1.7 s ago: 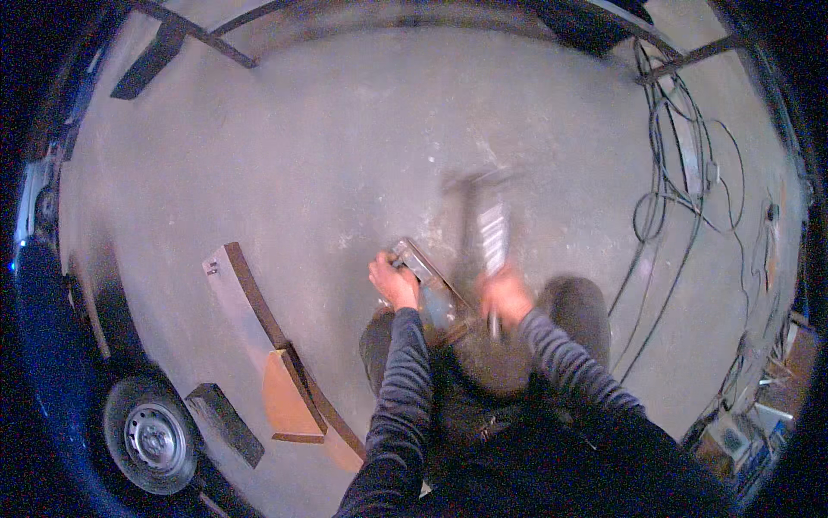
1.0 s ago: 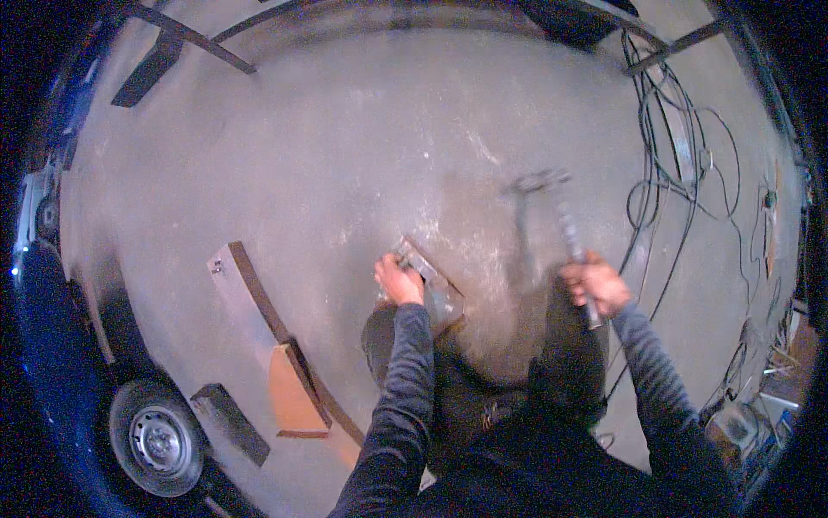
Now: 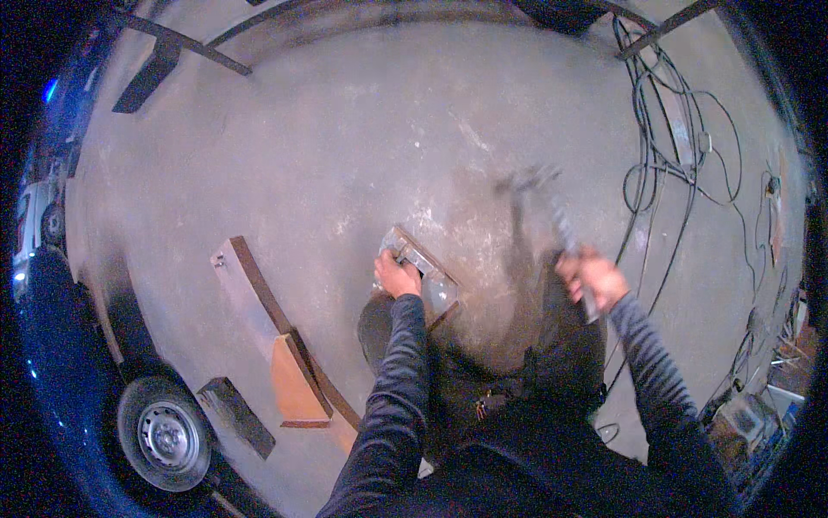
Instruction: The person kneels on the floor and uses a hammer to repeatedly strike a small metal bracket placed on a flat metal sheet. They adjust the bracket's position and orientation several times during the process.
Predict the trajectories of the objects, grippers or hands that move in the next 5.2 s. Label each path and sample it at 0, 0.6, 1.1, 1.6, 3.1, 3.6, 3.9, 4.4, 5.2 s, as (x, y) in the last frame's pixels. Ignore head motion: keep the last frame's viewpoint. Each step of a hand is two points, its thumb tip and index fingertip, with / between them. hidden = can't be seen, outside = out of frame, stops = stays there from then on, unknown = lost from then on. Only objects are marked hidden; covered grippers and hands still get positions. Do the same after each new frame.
ball-peen hammer: (561, 227) (561, 241) (538, 239) (519, 267) (512, 179) (503, 189) (513, 256) (483, 298) (562, 310)
small metal bracket with ring: (411, 258) (413, 266) (415, 267) (409, 268) (398, 253) (399, 255) (400, 260) (416, 277) (421, 271)
left hand: (403, 268)/(398, 259) (407, 273)/(400, 261) (407, 274)/(401, 264) (403, 272)/(399, 264) (392, 257)/(388, 246) (391, 258)/(386, 247) (395, 266)/(389, 257) (406, 280)/(401, 272) (419, 268)/(409, 259)
right hand: (569, 264)/(567, 263) (569, 271)/(561, 273) (551, 276)/(553, 272) (522, 310)/(526, 302) (495, 233)/(498, 231) (489, 238)/(494, 229) (526, 294)/(529, 281) (498, 320)/(501, 308) (561, 342)/(565, 337)

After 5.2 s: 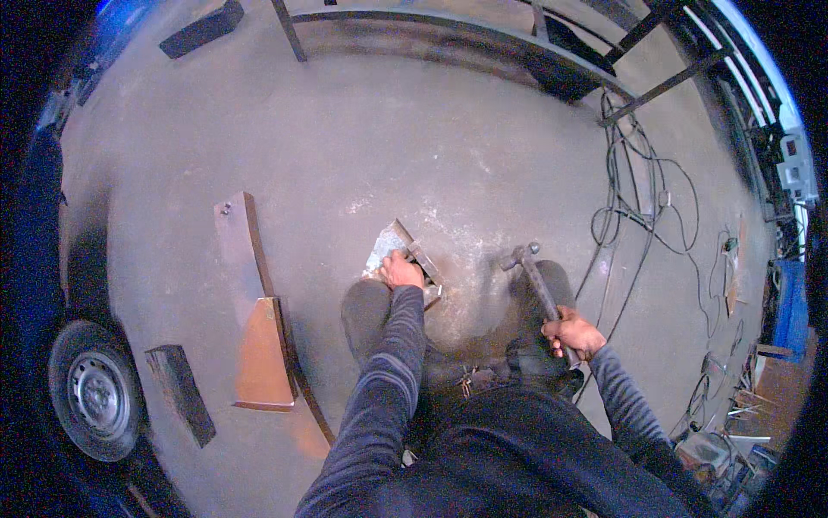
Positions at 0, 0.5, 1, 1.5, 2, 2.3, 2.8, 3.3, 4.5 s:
ball-peen hammer: (543, 295) (529, 256) (529, 248) (534, 242) (541, 243) (544, 243) (543, 233) (543, 229) (537, 228)
small metal bracket with ring: (417, 260) (406, 261) (412, 269) (408, 268) (413, 267) (416, 258) (377, 235) (331, 254) (331, 254)
left hand: (410, 264)/(402, 255) (409, 276)/(389, 259) (420, 294)/(416, 279) (425, 299)/(422, 289) (427, 291)/(417, 272) (419, 281)/(414, 271) (377, 251)/(370, 240) (364, 454)/(370, 457) (415, 491)/(432, 493)
right hand: (542, 323)/(545, 322) (537, 269)/(535, 270) (537, 239)/(537, 243) (544, 223)/(547, 231) (551, 234)/(558, 241) (553, 235)/(554, 245) (554, 230)/(555, 230) (551, 207)/(555, 213) (554, 199)/(554, 207)

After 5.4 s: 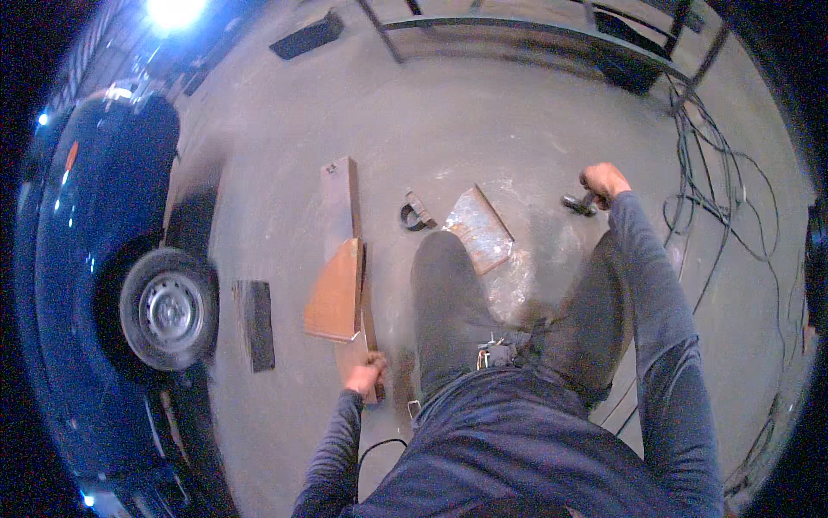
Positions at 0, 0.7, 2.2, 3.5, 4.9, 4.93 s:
rusty gray flanged metal sheet: (475, 232) (467, 245) (488, 204) (464, 249) (452, 245) (455, 243)
left hand: (386, 361)/(387, 359) (467, 283)/(471, 274) (499, 269)/(500, 268) (469, 296)/(466, 282) (463, 257)/(459, 259) (469, 255)/(465, 257)
right hand: (586, 179)/(593, 187) (586, 195)/(596, 198) (595, 189)/(602, 192) (586, 189)/(592, 197) (589, 198)/(595, 205) (590, 197)/(595, 204)

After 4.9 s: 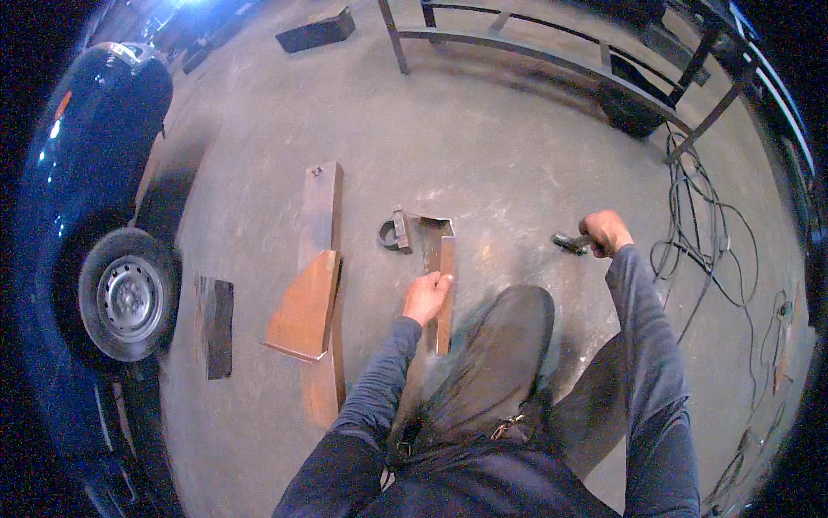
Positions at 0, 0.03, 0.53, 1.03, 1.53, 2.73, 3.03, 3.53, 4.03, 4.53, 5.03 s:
ball-peen hammer: (580, 241) (580, 241) (577, 240) (579, 239) (578, 240) (587, 236) (596, 240) (606, 248) (579, 273) (576, 264) (673, 157)
small metal bracket with ring: (395, 233) (395, 233) (395, 233) (396, 226) (396, 222) (475, 244) (486, 260) (506, 273) (485, 265) (488, 269) (490, 273)
rusty gray flanged metal sheet: (437, 265) (441, 264) (454, 241) (459, 250) (459, 250) (459, 250) (459, 250) (483, 267) (456, 263) stops
left hand: (448, 280)/(443, 281) (456, 279)/(449, 280) (500, 243)/(496, 246) (406, 239)/(391, 225) (413, 226)/(386, 214) (474, 246)/(468, 235) (492, 254)/(482, 242) (522, 261)/(492, 258) (472, 240)/(466, 240) (476, 254)/(474, 251) (476, 259)/(475, 256)
right hand: (587, 231)/(592, 238) (588, 230)/(593, 238) (579, 233)/(588, 238) (586, 233)/(594, 237) (591, 240)/(588, 240) (589, 220)/(598, 228) (599, 223)/(606, 229) (609, 229)/(614, 240) (574, 297)/(572, 303) (563, 289)/(564, 284) (663, 173)/(660, 175)

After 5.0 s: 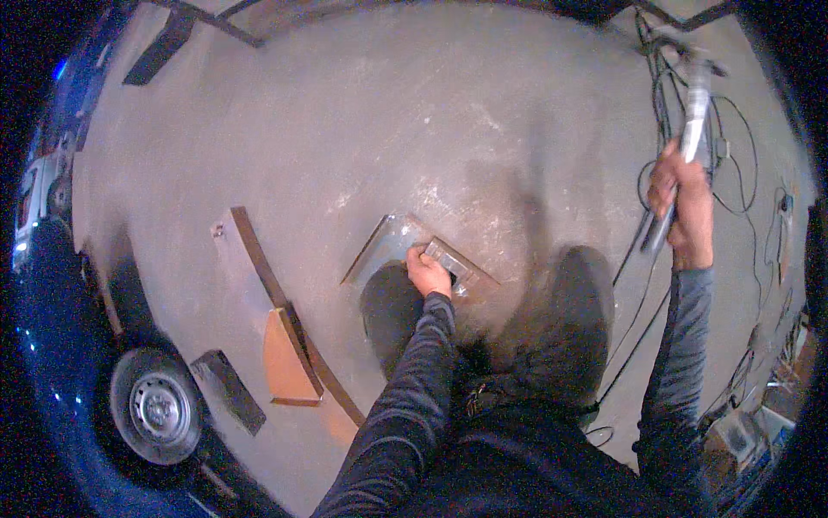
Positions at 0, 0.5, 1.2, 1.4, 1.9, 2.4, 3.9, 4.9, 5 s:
ball-peen hammer: (692, 129) (608, 197) (669, 143) (502, 283) (492, 279) (488, 273) (557, 244) (570, 217) (607, 150)
small metal bracket with ring: (445, 263) (441, 264) (441, 269) (446, 271) (448, 271) (437, 275) (417, 273) (412, 271) (405, 273)
left hand: (424, 254)/(422, 249) (422, 257)/(421, 251) (421, 260)/(421, 256) (420, 261)/(420, 255) (418, 260)/(418, 255) (415, 267)/(416, 262) (394, 270)/(394, 264) (411, 274)/(397, 275) (404, 284)/(389, 286)
right hand: (673, 156)/(667, 155) (612, 230)/(607, 227) (657, 151)/(652, 169) (514, 293)/(516, 294) (513, 298)/(513, 294) (556, 244)/(553, 248) (562, 288)/(562, 279) (569, 233)/(567, 233) (607, 172)/(606, 179)

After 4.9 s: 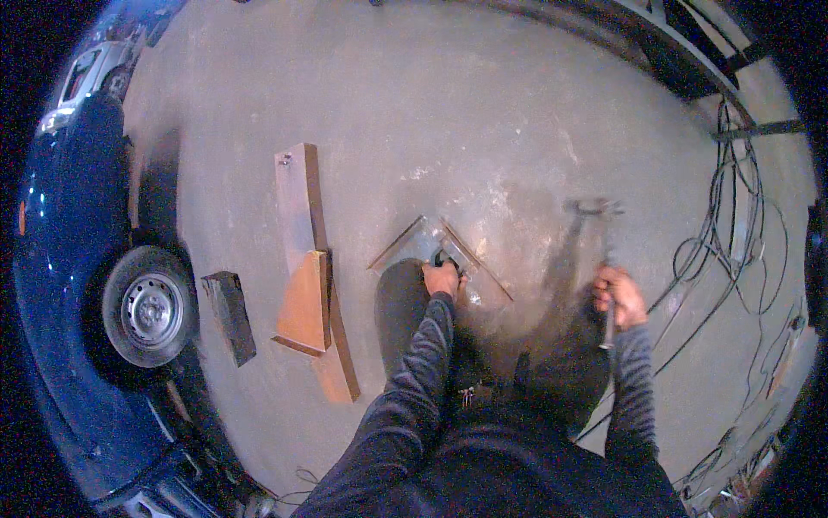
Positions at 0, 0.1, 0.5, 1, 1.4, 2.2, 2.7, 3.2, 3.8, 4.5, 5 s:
ball-peen hammer: (608, 259) (658, 212) (528, 267) (509, 259) (554, 278) (579, 171) (554, 154) (569, 157) (580, 153) (496, 256) (499, 258)
small metal bracket with ring: (450, 262) (443, 262) (446, 260) (460, 252) (435, 236) (428, 255) (433, 250) (426, 254) (430, 253) (425, 259) (420, 262)
left hand: (449, 264)/(435, 261) (439, 271)/(423, 269) (439, 269)/(425, 264) (448, 261)/(438, 258) (435, 248)/(422, 252) (423, 262)/(407, 261) (432, 262)/(420, 264) (422, 260)/(407, 257) (424, 262)/(408, 259) (418, 264)/(403, 261) (415, 266)/(401, 264)
right hand: (603, 272)/(601, 272) (653, 230)/(650, 236) (541, 273)/(539, 275) (497, 293)/(499, 290) (545, 301)/(547, 297) (574, 191)/(574, 194) (550, 172)/(552, 180) (562, 177)/(565, 189) (555, 184)/(556, 188) (494, 284)/(495, 290) (501, 282)/(501, 284)

